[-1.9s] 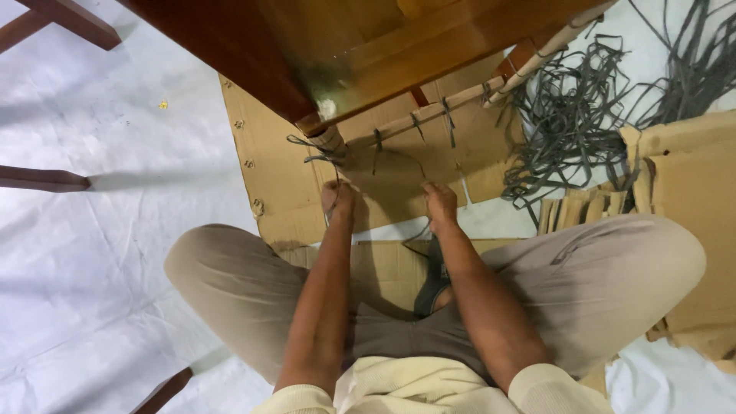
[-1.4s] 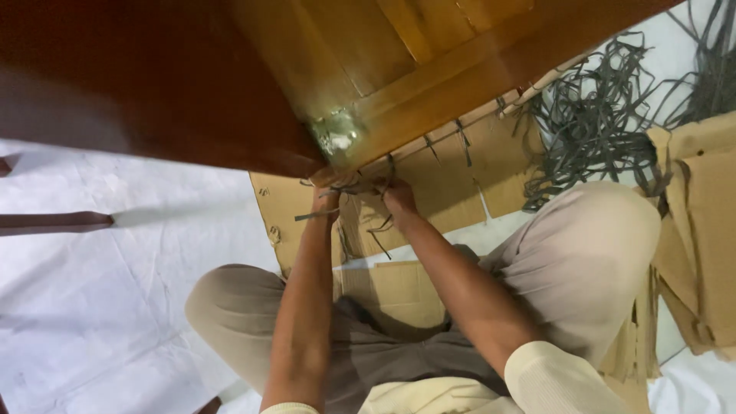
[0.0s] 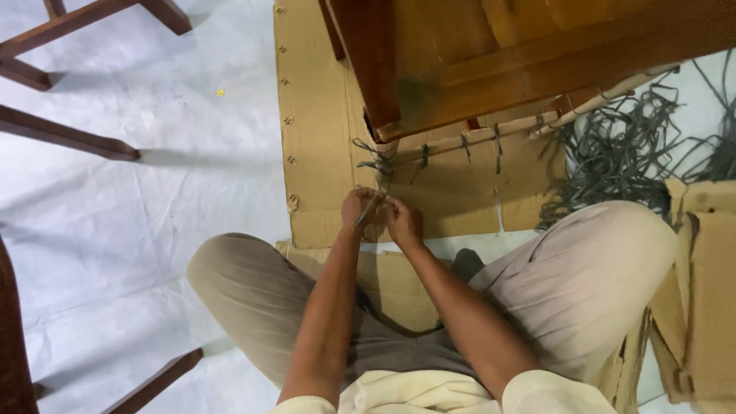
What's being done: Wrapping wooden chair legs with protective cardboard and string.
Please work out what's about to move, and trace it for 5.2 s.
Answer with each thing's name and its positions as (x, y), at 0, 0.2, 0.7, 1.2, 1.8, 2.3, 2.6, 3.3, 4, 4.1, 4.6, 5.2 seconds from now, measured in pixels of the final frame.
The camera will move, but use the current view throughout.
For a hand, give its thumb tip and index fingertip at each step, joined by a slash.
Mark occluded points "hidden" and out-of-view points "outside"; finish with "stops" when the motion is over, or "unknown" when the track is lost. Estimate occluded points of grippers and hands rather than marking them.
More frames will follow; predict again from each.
dark grey string: (375, 200) (375, 201) (385, 185) (382, 185) (383, 177) (380, 172) (380, 171) (379, 170) (382, 174) (382, 174) (383, 174) (387, 169)
left hand: (381, 194)/(377, 198) (380, 194)/(378, 197) (381, 187)/(383, 187) (379, 192)/(377, 194) (384, 189)/(379, 190) (380, 183)/(379, 187) (377, 181)/(376, 185) (364, 175)/(362, 174) (386, 189)/(382, 193) (383, 190)/(379, 193) (370, 174)/(367, 179) (374, 171)/(379, 177)
right hand: (388, 204)/(386, 201) (384, 211)/(381, 207) (392, 192)/(390, 186) (383, 198)/(383, 193) (395, 185)/(397, 180) (382, 171)/(385, 174) (381, 171)/(381, 171) (386, 176)/(382, 173) (378, 178)/(381, 177) (377, 178)/(379, 176) (378, 180)/(377, 174) (383, 173)/(386, 174)

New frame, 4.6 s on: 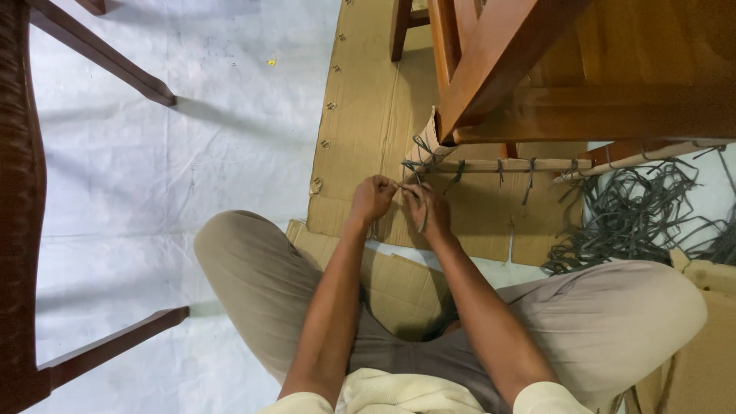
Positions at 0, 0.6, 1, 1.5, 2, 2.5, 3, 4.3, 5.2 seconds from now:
left hand: (396, 184)/(391, 188) (399, 181)/(402, 188) (401, 189)/(403, 184) (388, 173)/(380, 175) (395, 172)/(387, 176) (383, 178)/(385, 176) (394, 189)/(392, 188) (397, 177)/(395, 185) (396, 192)/(395, 182)
right hand: (405, 192)/(405, 186) (408, 186)/(409, 187) (407, 186)/(412, 187) (413, 182)/(414, 183) (420, 192)/(417, 188) (417, 194)/(413, 192) (409, 196)/(397, 177) (405, 185)/(407, 187) (405, 191)/(407, 188)

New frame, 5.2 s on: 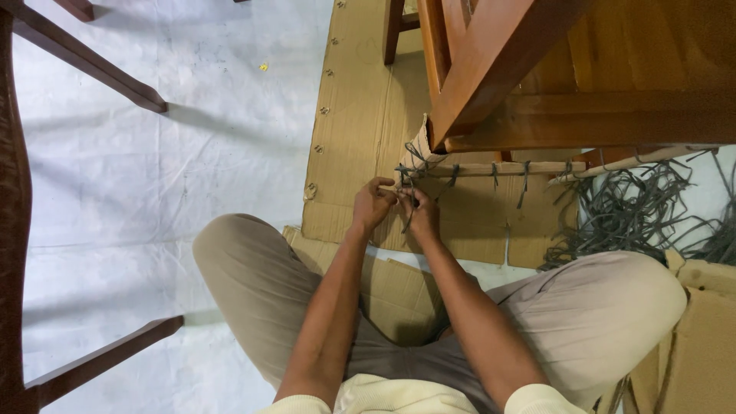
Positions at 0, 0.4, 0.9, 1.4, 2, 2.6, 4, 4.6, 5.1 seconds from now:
dark grey string: (406, 191) (406, 188) (404, 182) (401, 185) (401, 182) (378, 170) (372, 166) (374, 162) (387, 170)
short dark grey string: hidden hidden hidden hidden hidden hidden hidden (436, 184) (456, 184)
left hand: (392, 195)/(391, 185) (396, 187)/(395, 185) (391, 174)/(388, 174) (388, 170)/(384, 171) (391, 179)/(391, 175) (424, 208)/(423, 204) (438, 218)/(436, 214) (432, 202)/(429, 201) (421, 205)/(412, 206)
right hand: (401, 194)/(403, 191) (402, 193)/(404, 192) (415, 197)/(418, 197) (412, 202)/(417, 201) (440, 198)/(440, 198) (462, 211)/(461, 208) (503, 214)/(520, 201) (447, 207)/(448, 203) (448, 194)/(447, 194)

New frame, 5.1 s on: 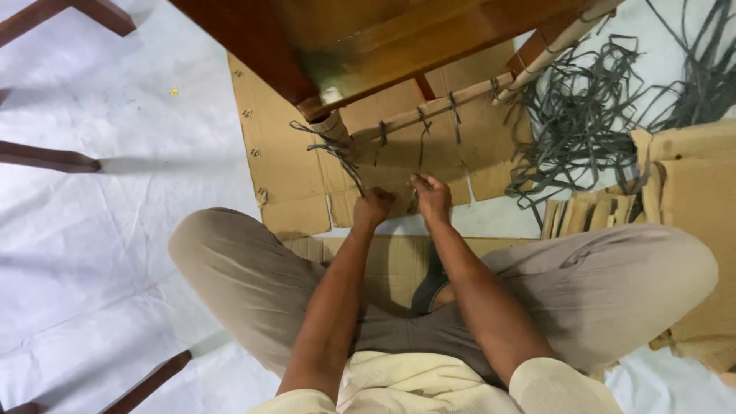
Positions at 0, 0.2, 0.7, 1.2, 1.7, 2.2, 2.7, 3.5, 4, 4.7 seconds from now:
dark grey string: (350, 169) (354, 171) (346, 185) (378, 170) stops
short dark grey string: (420, 164) (419, 164) (407, 170) (410, 178) (411, 178) (404, 186) (415, 189) (390, 181) (387, 190) (391, 193)
left hand: (394, 194)/(387, 197) (378, 208)/(380, 204) (337, 177)/(353, 176) (381, 185)/(380, 181) (370, 185)/(362, 181) (366, 189)/(348, 169) (370, 191)/(361, 156) (372, 188)/(361, 172) (368, 179)/(368, 178) (380, 183)/(381, 186)
right hand: (414, 177)/(414, 177) (410, 177)/(410, 179) (399, 184)/(402, 182) (405, 185)/(404, 184) (409, 183)/(407, 181) (415, 178)/(410, 168) (425, 169)/(425, 167) (409, 188)/(411, 187) (403, 190)/(395, 192) (379, 201)/(379, 198)

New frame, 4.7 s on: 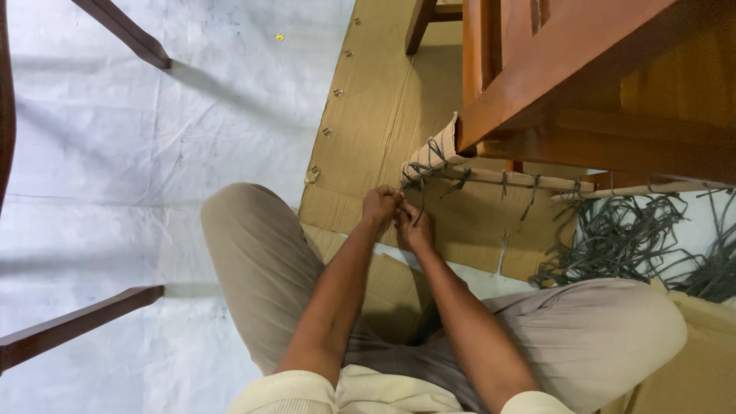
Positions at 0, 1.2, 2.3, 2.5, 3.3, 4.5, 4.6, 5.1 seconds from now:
short dark grey string: (409, 207) (407, 198) (407, 196) (407, 196) (403, 198) (401, 194) stops
left hand: (402, 194)/(401, 196) (396, 196)/(399, 195) (406, 198)/(409, 195) (401, 198)/(404, 194) (399, 198)/(396, 195) (380, 181)/(381, 181) (381, 179)/(385, 179) (391, 192)/(390, 191)
right hand: (398, 209)/(397, 207) (409, 204)/(404, 192) (406, 197)/(411, 196) (405, 197)/(410, 197) (403, 203)/(403, 197) (412, 210)/(416, 207) (413, 209)/(413, 203) (402, 197)/(399, 187)

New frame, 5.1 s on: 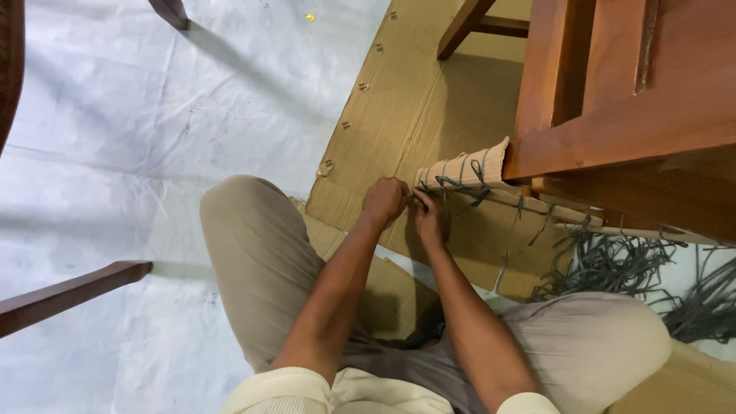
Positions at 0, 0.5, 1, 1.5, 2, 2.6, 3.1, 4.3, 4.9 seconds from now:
left hand: (408, 194)/(406, 193) (407, 184)/(406, 185) (410, 185)/(404, 187) (411, 187)/(405, 189) (412, 184)/(408, 188) (410, 191)/(407, 189) (410, 190)/(408, 190) (412, 180)/(409, 181) (409, 178)/(410, 172)
right hand: (417, 200)/(415, 189) (415, 200)/(415, 193) (416, 194)/(416, 193) (417, 193)/(418, 198) (415, 197)/(415, 191) (416, 196)/(417, 192) (417, 199)/(420, 198) (420, 206)/(418, 206) (404, 214)/(400, 210)

